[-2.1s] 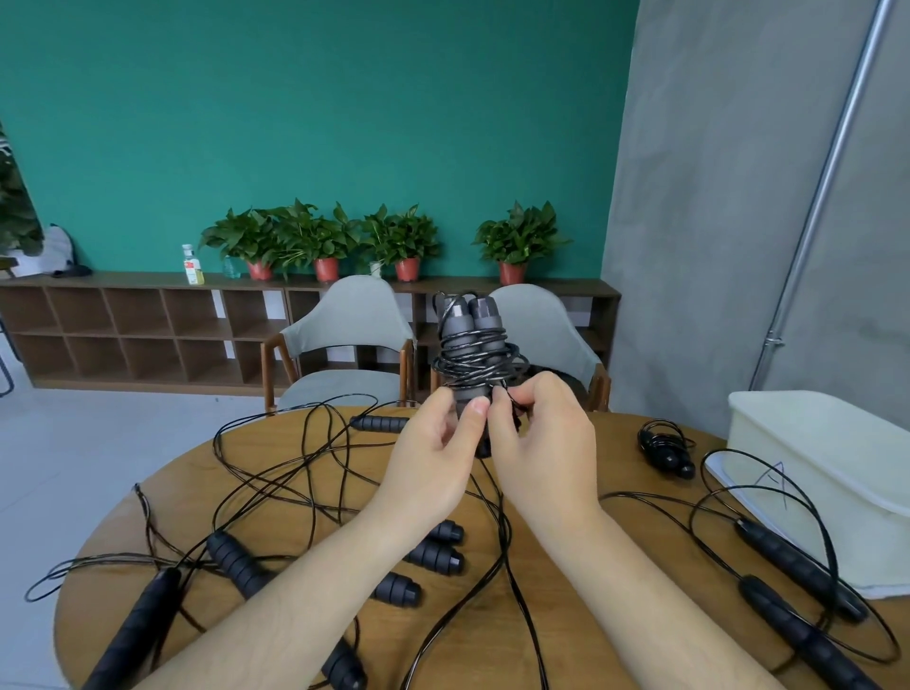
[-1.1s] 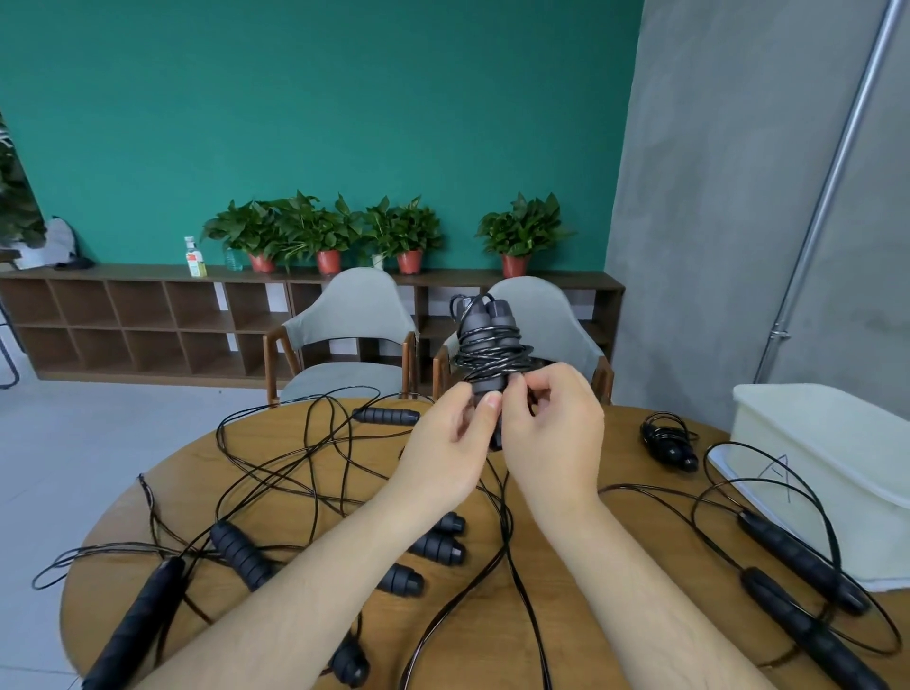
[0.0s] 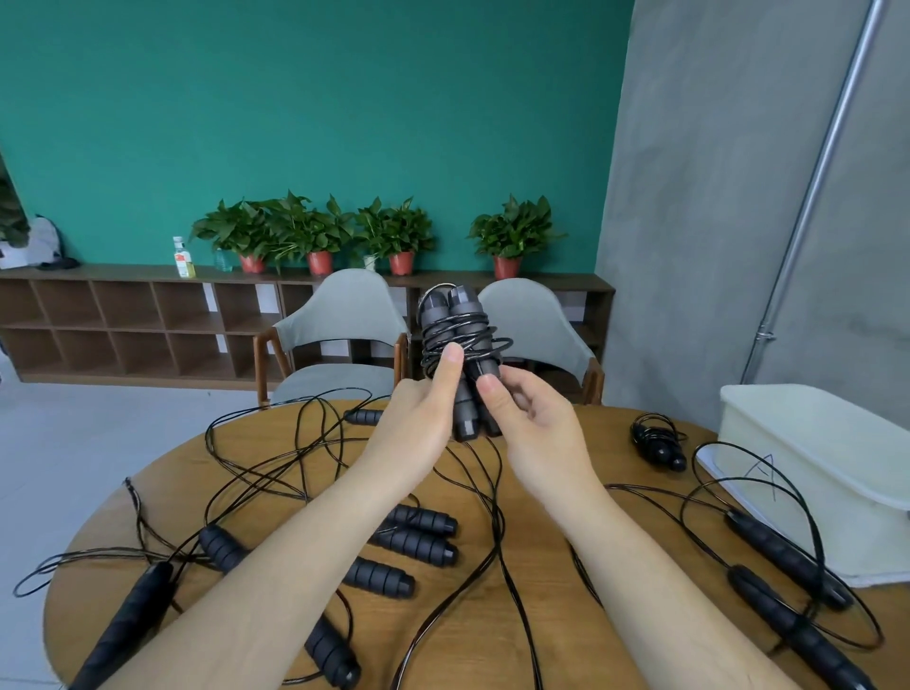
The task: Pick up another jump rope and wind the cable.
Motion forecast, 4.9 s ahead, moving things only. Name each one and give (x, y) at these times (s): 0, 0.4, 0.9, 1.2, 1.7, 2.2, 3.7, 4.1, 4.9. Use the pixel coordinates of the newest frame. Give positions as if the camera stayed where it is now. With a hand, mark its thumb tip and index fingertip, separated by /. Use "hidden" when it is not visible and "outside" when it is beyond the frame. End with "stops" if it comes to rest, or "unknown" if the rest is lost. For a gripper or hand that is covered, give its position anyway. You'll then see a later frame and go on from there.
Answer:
black jump rope with foam handles: (462, 357) (468, 387) (504, 402) (496, 399) (494, 405) (482, 412) (531, 412) (597, 415) (605, 424)
left hand: (466, 343)/(489, 402) (482, 383)/(474, 384) (503, 408)/(517, 401) (511, 398)/(529, 391) (505, 392)/(514, 388) (498, 395)/(504, 391) (532, 394)/(547, 397) (585, 422)/(572, 405) (599, 431)/(591, 421)
right hand: (487, 380)/(479, 368) (495, 400)/(498, 392) (536, 423)/(535, 413) (533, 427)/(535, 418) (531, 431)/(536, 432) (507, 447)/(509, 457) (511, 451)/(558, 390) (583, 430)/(623, 400) (596, 440)/(624, 416)

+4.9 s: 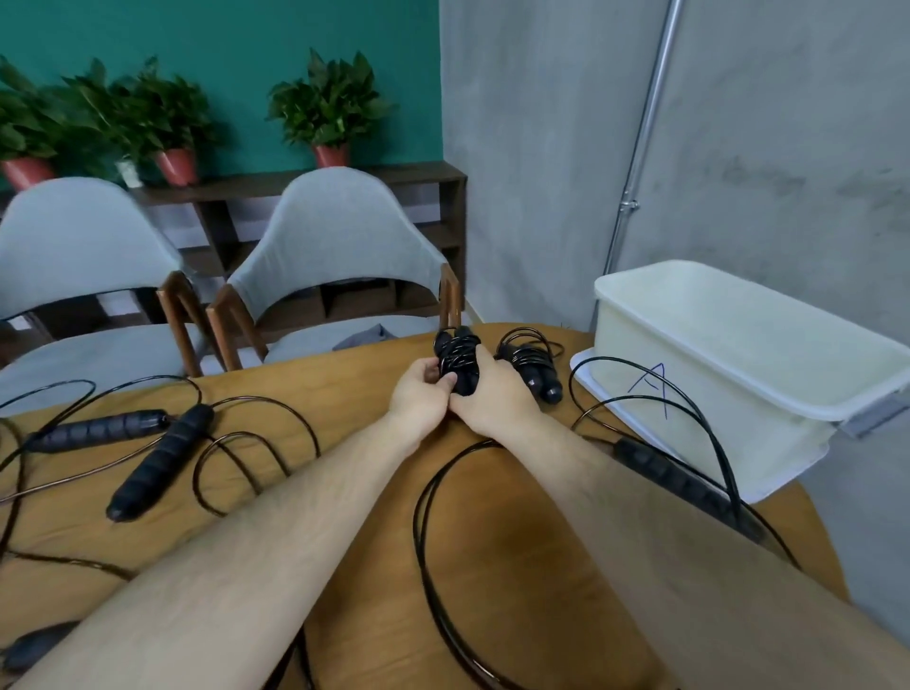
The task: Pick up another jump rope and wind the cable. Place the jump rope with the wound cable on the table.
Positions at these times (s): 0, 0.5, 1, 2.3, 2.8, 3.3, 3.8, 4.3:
black jump rope with foam handles: (458, 360) (448, 382) stops
black jump rope with foam handles: (685, 487) (685, 487) (685, 487) (562, 488) (459, 441) (361, 395) (243, 395) (191, 394)
left hand: (450, 373)/(440, 359) (420, 405)/(429, 402) (564, 552)/(574, 542) (585, 579)/(559, 515) (488, 500)/(443, 423) (277, 377)/(278, 342) (85, 395)/(105, 341) (59, 386)/(86, 334)
right hand: (447, 388)/(481, 343) (475, 409)/(477, 398) (621, 534)/(617, 493) (595, 492)/(609, 494) (496, 465)/(490, 439) (327, 474)/(342, 438) (165, 458)/(163, 417) (320, 483)/(350, 519)

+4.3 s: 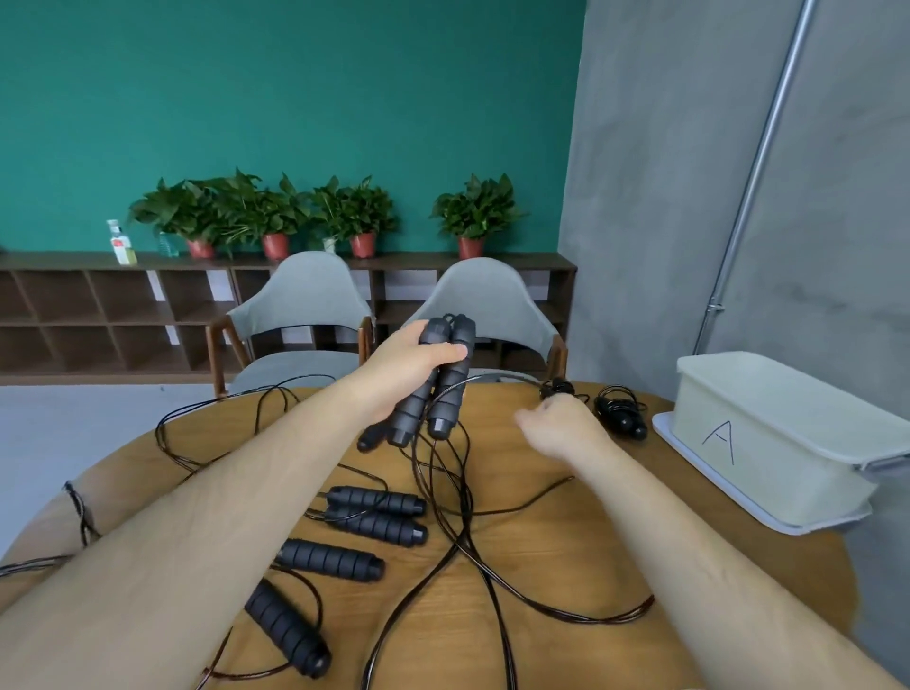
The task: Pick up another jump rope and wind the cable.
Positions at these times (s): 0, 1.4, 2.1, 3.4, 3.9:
black jump rope with foam handles: (435, 378) (418, 407) (422, 429) (391, 328) (425, 400)
left hand: (473, 347)/(465, 334) (454, 460)/(414, 355) (411, 471)/(415, 382) (374, 369)/(369, 303) (407, 421)/(422, 356)
right hand: (521, 414)/(531, 434) (426, 425)/(433, 423) (416, 465)/(449, 376) (414, 393)/(425, 415) (445, 319)/(446, 331)

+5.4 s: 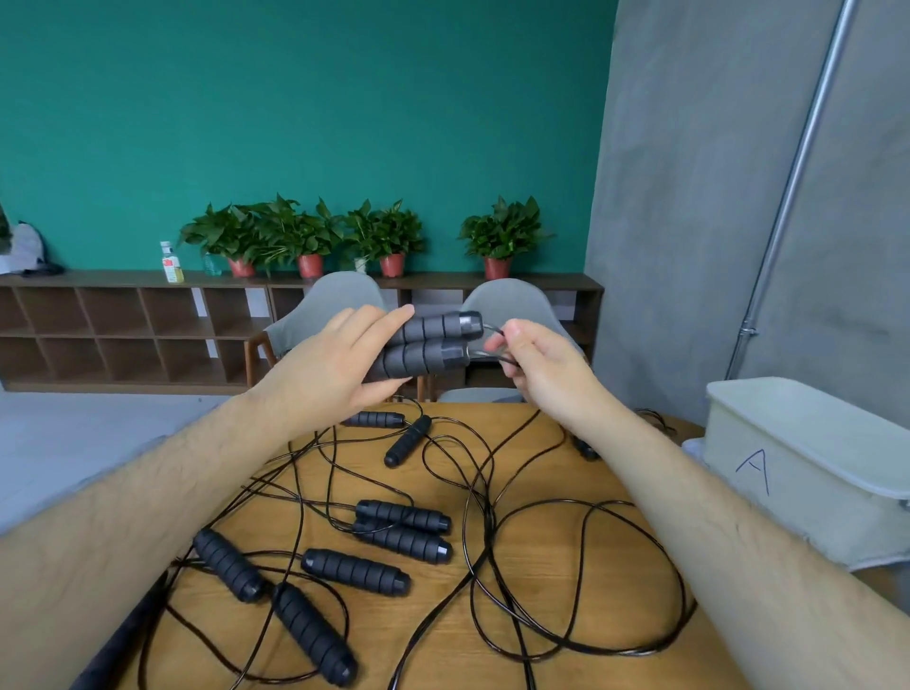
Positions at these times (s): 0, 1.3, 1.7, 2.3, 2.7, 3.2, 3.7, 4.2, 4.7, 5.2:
black jump rope with foam handles: (419, 346) (463, 359) (427, 319) (456, 397) (468, 356) (422, 354) (464, 425) (414, 334) (388, 371) (449, 359)
left hand: (397, 378)/(401, 305) (443, 390)/(448, 323) (386, 360)/(380, 304) (401, 421)/(420, 357) (445, 368)/(447, 328) (358, 372)/(381, 331) (415, 429)/(443, 380) (337, 345)/(361, 299) (341, 385)/(345, 339) (400, 377)/(416, 332)
right hand: (508, 321)/(485, 349) (473, 353)/(466, 354) (433, 378)/(436, 410) (440, 346)/(456, 342) (461, 364)/(461, 353) (438, 386)/(444, 385) (452, 368)/(487, 366) (459, 389)/(471, 387) (436, 375)/(455, 387) (492, 353)/(478, 342)

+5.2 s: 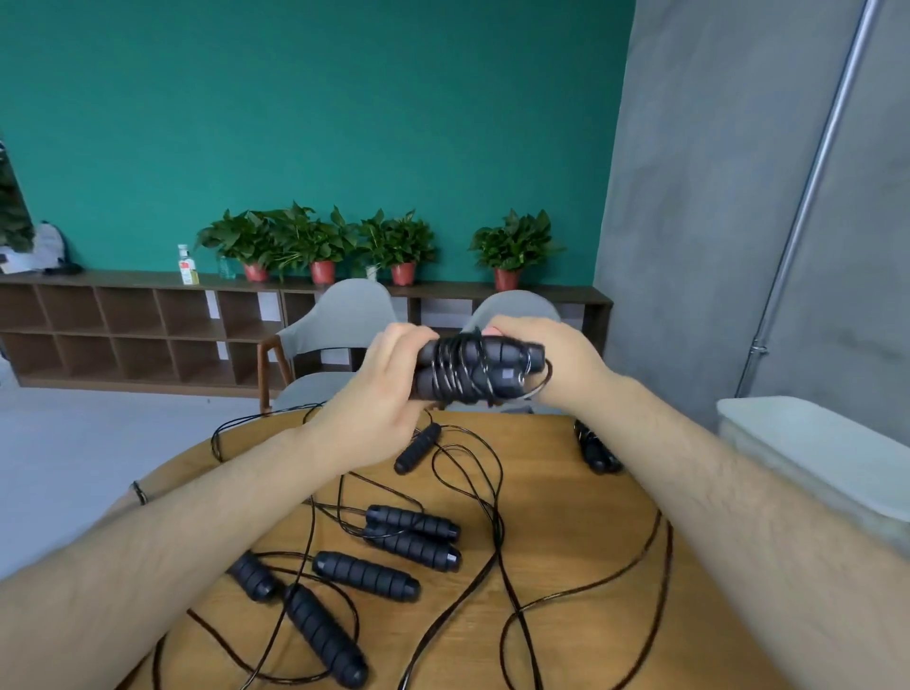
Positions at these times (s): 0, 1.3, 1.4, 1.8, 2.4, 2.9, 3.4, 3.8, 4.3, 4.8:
black jump rope with foam handles: (466, 368) (445, 341) (432, 329) (440, 388) (453, 386) (429, 357) (426, 360) (434, 354) stops
left hand: (419, 385)/(436, 342) (408, 374)/(413, 329) (393, 372)/(398, 327) (383, 412)/(406, 354) (425, 414)/(432, 362) (395, 397)/(385, 353) (398, 412)/(390, 356) (425, 389)/(406, 352) (446, 405)/(416, 366) (458, 404)/(420, 365)
right hand: (508, 364)/(495, 353) (469, 383)/(474, 389) (465, 392)/(474, 391) (446, 377)/(466, 375) (499, 381)/(489, 384) (454, 437)/(455, 439) (453, 352)/(464, 385) (445, 364)/(448, 362) (451, 352)/(456, 355) (464, 320)/(449, 311)

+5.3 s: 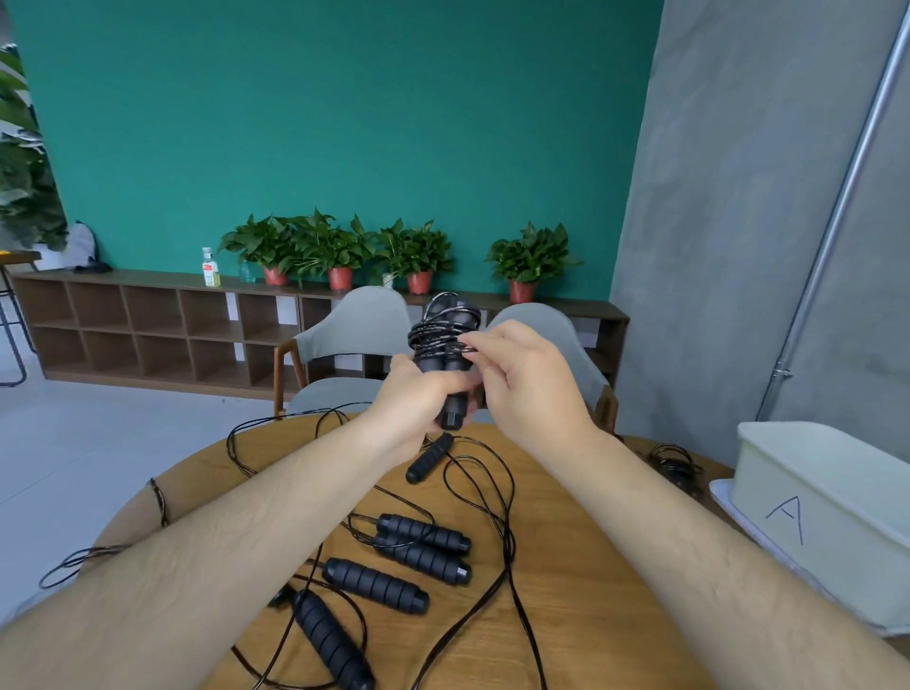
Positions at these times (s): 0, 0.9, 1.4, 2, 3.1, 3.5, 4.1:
black jump rope with foam handles: (446, 353) (443, 328) (454, 336) (459, 345) (473, 346) (458, 354) (472, 349)
left hand: (483, 381)/(449, 364) (454, 385)/(447, 330) (476, 389)/(460, 334) (478, 412)/(470, 345) (471, 349)/(464, 338) (455, 349)/(456, 341) (471, 355)/(463, 347)
right hand: (483, 354)/(464, 336) (465, 352)/(463, 357) (479, 352)/(480, 362) (488, 352)/(490, 361) (493, 365)/(506, 374) (492, 379)/(487, 372) (496, 364)/(500, 370)

